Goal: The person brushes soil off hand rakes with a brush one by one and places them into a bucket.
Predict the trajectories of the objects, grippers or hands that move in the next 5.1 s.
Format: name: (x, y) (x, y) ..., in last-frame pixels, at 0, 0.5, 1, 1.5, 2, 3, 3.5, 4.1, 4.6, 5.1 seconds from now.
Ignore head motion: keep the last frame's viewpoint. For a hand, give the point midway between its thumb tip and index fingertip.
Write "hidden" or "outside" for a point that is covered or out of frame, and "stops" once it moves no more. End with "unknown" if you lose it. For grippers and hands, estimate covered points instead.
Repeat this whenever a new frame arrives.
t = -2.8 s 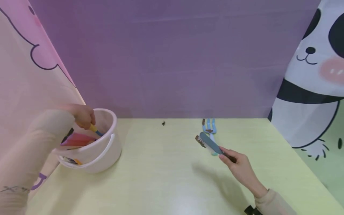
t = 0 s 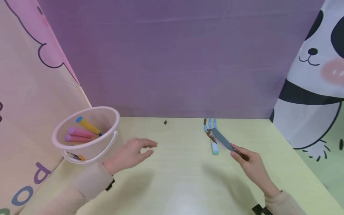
light blue hand rake: (212, 137) (212, 137) (212, 135) (211, 133) (210, 133) (198, 127) (177, 123) (168, 141) (171, 146) (174, 145)
gray-blue cleaning brush: (229, 145) (237, 143) (243, 142) (245, 143) (244, 143) (242, 143) (235, 143) (226, 144) (206, 145) (197, 147)
left hand: (157, 148) (197, 142) (213, 139) (214, 139) (212, 137) (199, 129) (176, 125) (166, 145) (168, 149) (173, 148)
right hand: (231, 147) (240, 146) (246, 145) (249, 145) (247, 145) (245, 145) (237, 145) (229, 148) (211, 149) (201, 149)

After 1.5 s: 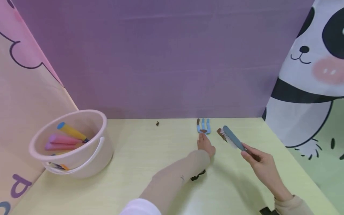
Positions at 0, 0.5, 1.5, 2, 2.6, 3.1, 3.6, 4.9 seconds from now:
light blue hand rake: (204, 134) (203, 134) (190, 128) (168, 126) (159, 146) (162, 150) (166, 150) (166, 155)
gray-blue cleaning brush: (239, 145) (238, 145) (235, 144) (228, 145) (219, 146) (199, 148) (190, 150) (191, 151)
left hand: (207, 139) (205, 138) (192, 130) (168, 128) (157, 149) (159, 154) (165, 153) (165, 157)
right hand: (243, 147) (241, 147) (239, 147) (231, 147) (223, 150) (204, 152) (194, 152) (195, 152)

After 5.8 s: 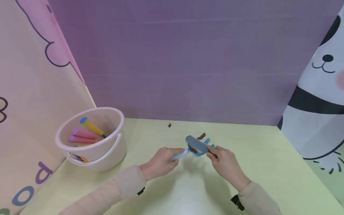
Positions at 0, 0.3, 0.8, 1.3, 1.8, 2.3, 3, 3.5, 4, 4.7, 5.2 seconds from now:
light blue hand rake: (185, 153) (186, 156) (187, 155) (189, 154) (186, 153) (185, 152) (184, 157) (182, 153) (183, 151) (182, 151) (175, 144)
gray-blue cleaning brush: (204, 149) (206, 153) (208, 152) (211, 152) (211, 149) (216, 144) (208, 147) (204, 151) (207, 148) (211, 143) (221, 140)
left hand: (182, 156) (182, 159) (183, 158) (185, 157) (182, 156) (182, 156) (182, 159) (180, 157) (180, 154) (179, 154) (173, 147)
right hand: (208, 151) (209, 154) (213, 153) (217, 153) (215, 152) (219, 148) (213, 149) (209, 154) (211, 151) (215, 147) (224, 143)

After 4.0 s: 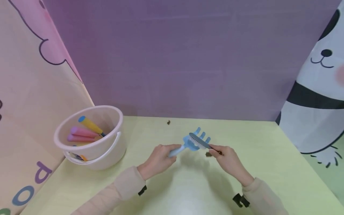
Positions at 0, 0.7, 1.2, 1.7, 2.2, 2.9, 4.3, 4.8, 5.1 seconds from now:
light blue hand rake: (182, 148) (181, 148) (174, 142) (173, 131) (170, 136) (177, 138) (176, 138) (179, 139) (178, 140)
gray-blue cleaning brush: (206, 145) (210, 140) (220, 137) (223, 137) (223, 139) (202, 131) (202, 137) (206, 137) (210, 135)
left hand: (179, 151) (179, 151) (172, 145) (170, 135) (167, 139) (174, 140) (173, 140) (176, 140) (176, 142)
right hand: (210, 148) (214, 144) (223, 140) (227, 140) (226, 142) (205, 135) (205, 141) (209, 140) (212, 139)

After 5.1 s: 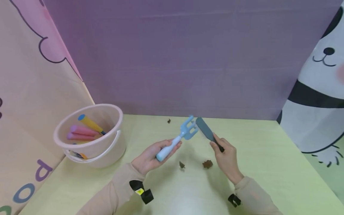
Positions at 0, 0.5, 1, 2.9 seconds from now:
light blue hand rake: (178, 139) (170, 130) (166, 142) hidden
gray-blue cleaning brush: (210, 134) (214, 135) (219, 137) hidden
left hand: (176, 141) (168, 135) (162, 144) unknown
right hand: (212, 138) (216, 138) (222, 140) unknown

